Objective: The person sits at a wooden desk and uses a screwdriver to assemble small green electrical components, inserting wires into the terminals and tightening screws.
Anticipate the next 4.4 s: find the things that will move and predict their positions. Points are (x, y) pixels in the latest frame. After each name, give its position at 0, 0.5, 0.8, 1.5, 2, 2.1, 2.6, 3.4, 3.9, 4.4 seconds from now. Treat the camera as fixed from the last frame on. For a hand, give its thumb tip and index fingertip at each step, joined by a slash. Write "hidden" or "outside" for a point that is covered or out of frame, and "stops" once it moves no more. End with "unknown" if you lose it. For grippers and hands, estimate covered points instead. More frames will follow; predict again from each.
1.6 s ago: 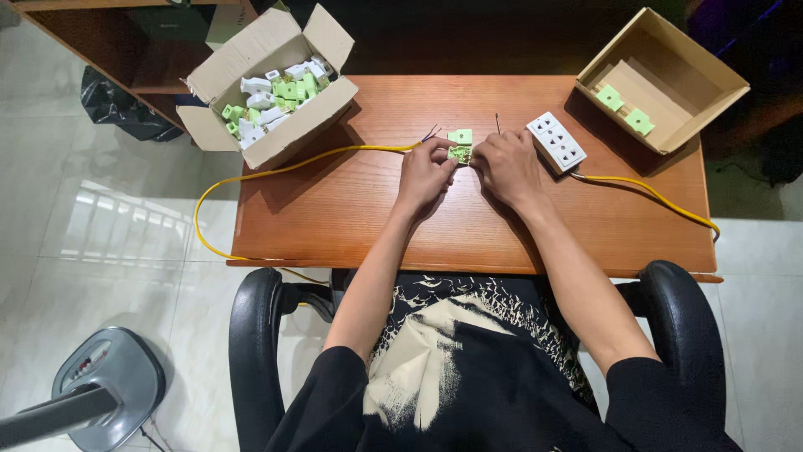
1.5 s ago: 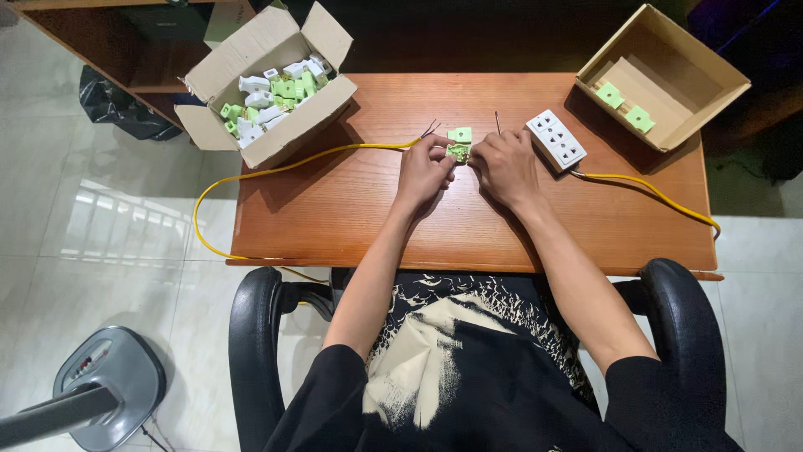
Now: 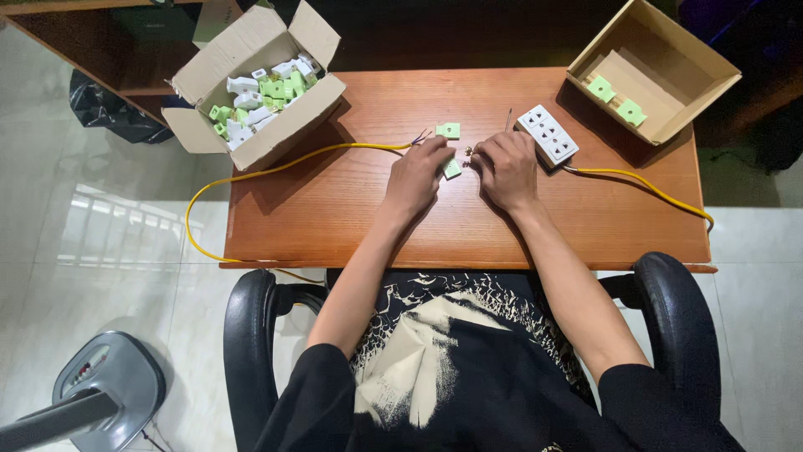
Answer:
green plug housing half: (452, 168) (458, 167) (455, 150) (451, 153) (447, 156) (443, 150) (449, 154) (442, 151) (444, 149) hidden
left hand: (439, 164)/(454, 153) (453, 175)/(456, 160) (442, 155)/(452, 143) (448, 164)/(446, 144) (441, 164)/(441, 154) (440, 157)/(438, 143) (442, 160)/(442, 150) (432, 154)/(435, 137) (430, 155)/(437, 137) (467, 161)/(468, 148)

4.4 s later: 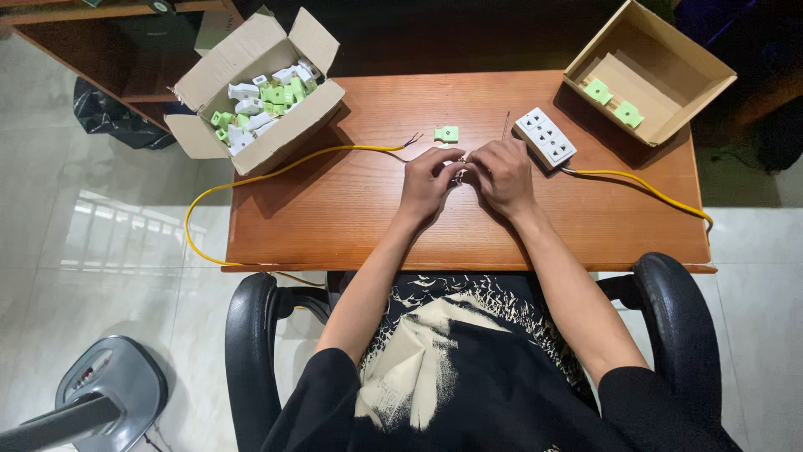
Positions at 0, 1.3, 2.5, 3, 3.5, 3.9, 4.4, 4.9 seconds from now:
yellow and orange screwdriver: (506, 127) (506, 127) (507, 158) (499, 178) (497, 181) (502, 185) (514, 181) (511, 177)
left hand: (465, 164)/(465, 151) (447, 145)/(452, 127) (462, 168)/(455, 168) (460, 165)/(458, 158) (466, 172)/(465, 159) (463, 170)/(461, 157) (472, 178)/(471, 165) (467, 175)/(462, 161)
right hand: (463, 161)/(470, 160) (480, 160)/(478, 151) (517, 162)/(510, 137) (499, 175)/(491, 169) (504, 170)/(497, 183) (509, 166)/(501, 174) (516, 160)/(515, 163) (521, 163)/(513, 167)

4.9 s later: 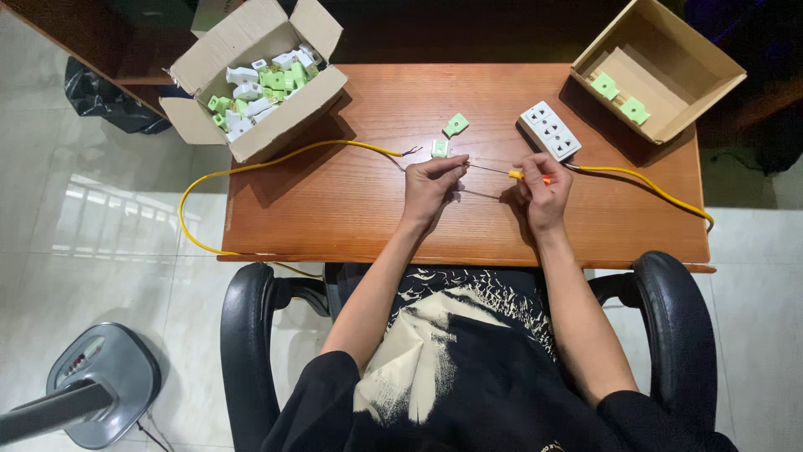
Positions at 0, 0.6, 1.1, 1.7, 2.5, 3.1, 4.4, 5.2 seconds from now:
left hand: (469, 170)/(465, 156) (468, 167)/(464, 155) (468, 170)/(467, 164) (468, 170)/(467, 160) (472, 176)/(468, 148) (475, 181)/(472, 153) stops
right hand: (524, 160)/(516, 163) (519, 160)/(515, 167) (508, 171)/(517, 170) (526, 157)/(517, 164) (527, 155)/(521, 151) (531, 164)/(524, 145) (522, 178)/(530, 139) (522, 178)/(531, 139)

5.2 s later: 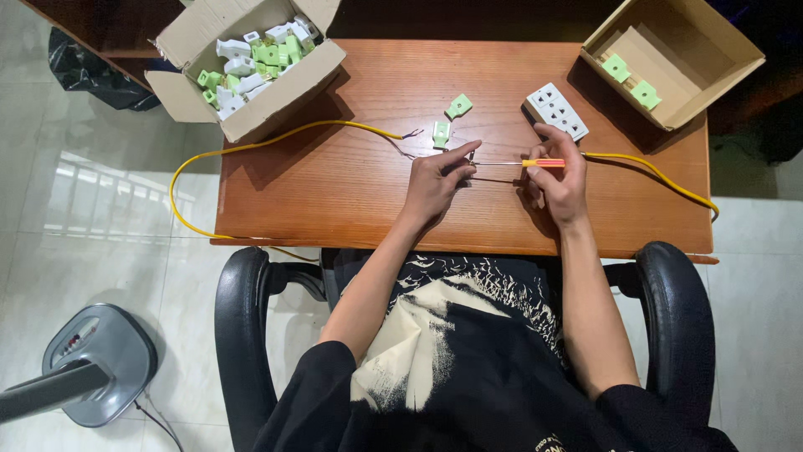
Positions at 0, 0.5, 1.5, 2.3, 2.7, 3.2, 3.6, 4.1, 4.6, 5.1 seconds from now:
yellow and orange screwdriver: (524, 162) (528, 162) (541, 159) (539, 159) (537, 163) (522, 176) (513, 177) (515, 173) stops
small metal plug pin: (472, 156) (473, 156) (467, 140) stops
small metal plug pin: hidden hidden (455, 153) (458, 158) (473, 164) (466, 172) (464, 170) (463, 166) stops
left hand: (478, 172)/(481, 144) (478, 170)/(481, 142) (460, 161)/(446, 129) (460, 162)/(458, 158) (470, 174)/(476, 165) (470, 178)/(474, 170) (470, 175)/(475, 160) (470, 178)/(474, 157) (470, 172)/(474, 156) (472, 168)/(472, 151)
right hand: (528, 166)/(539, 125) (539, 156)/(544, 131) (549, 154)/(558, 133) (546, 155)/(555, 134) (546, 156)/(556, 135) (530, 165)/(527, 156) (518, 165)/(517, 158) (521, 165)/(519, 158) (520, 165)/(520, 155) (532, 157)/(521, 147)

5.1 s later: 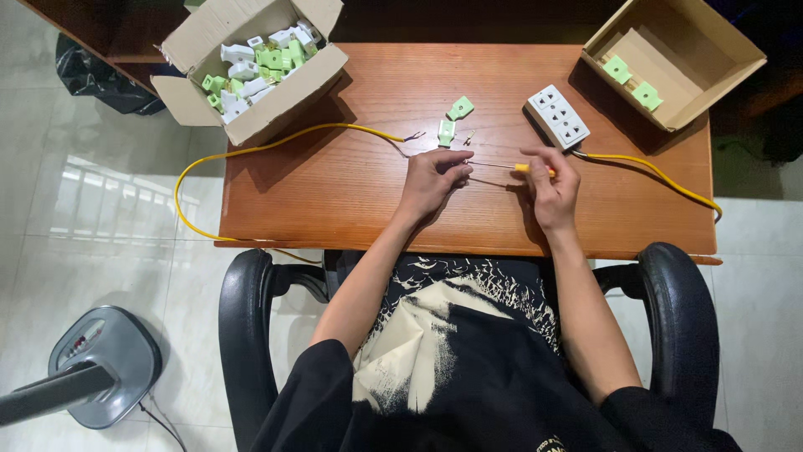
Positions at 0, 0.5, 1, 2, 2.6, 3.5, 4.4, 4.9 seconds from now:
yellow and orange screwdriver: (517, 167) (516, 166) (518, 166) (517, 168) (518, 166) (499, 131) stops
left hand: (472, 169)/(472, 152) (473, 169)/(473, 154) (473, 171)/(474, 157) (473, 171)/(474, 157) (473, 173)/(474, 160) (469, 169)/(470, 155) (473, 177)/(468, 153) (420, 147)/(419, 140)
right hand: (531, 157)/(520, 148) (530, 163)/(524, 141) (530, 160)/(530, 137) (533, 155)/(530, 133) (526, 162)/(530, 136) (496, 139)/(503, 124) (465, 166)/(466, 162) (470, 163)/(470, 160)

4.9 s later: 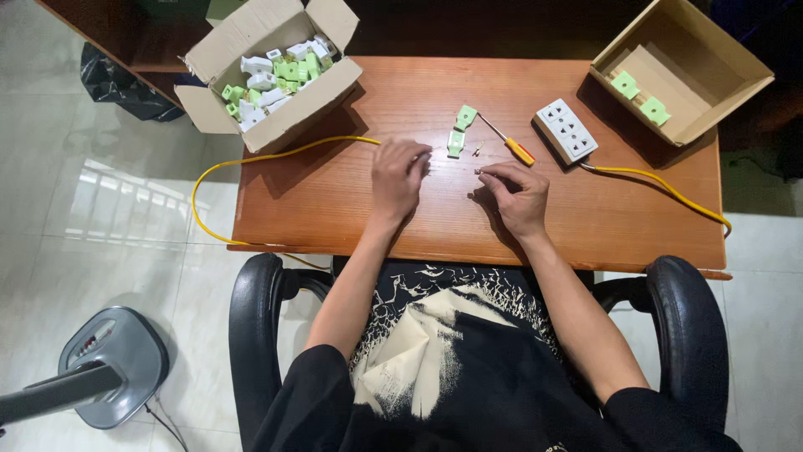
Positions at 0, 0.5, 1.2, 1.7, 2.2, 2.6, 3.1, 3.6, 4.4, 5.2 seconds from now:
yellow and orange screwdriver: (508, 142) (508, 142) (508, 142) (508, 142) (508, 142) (508, 142) (508, 142) (508, 142) (519, 129) (475, 155)
small metal plug pin: (478, 172) (471, 175) (476, 172) (473, 176) (473, 176) (473, 176) (471, 178) (471, 178) (465, 178) (462, 176)
left hand: (431, 156)/(430, 149) (457, 174)/(464, 172) (459, 174)/(465, 173) (462, 179)/(465, 176) (471, 179)/(471, 173) (472, 182)/(473, 173) (470, 186)/(473, 176) (469, 184)/(472, 174) (464, 182)/(467, 175) (464, 178)/(466, 172)
right hand: (479, 173)/(479, 170) (474, 179)/(472, 174) (477, 174)/(476, 168) (476, 175)/(474, 170) (476, 174)/(475, 168) (476, 174)/(475, 171) (474, 176)/(472, 173) (478, 174)/(475, 166) (530, 136)/(525, 127) (474, 150)/(492, 153)

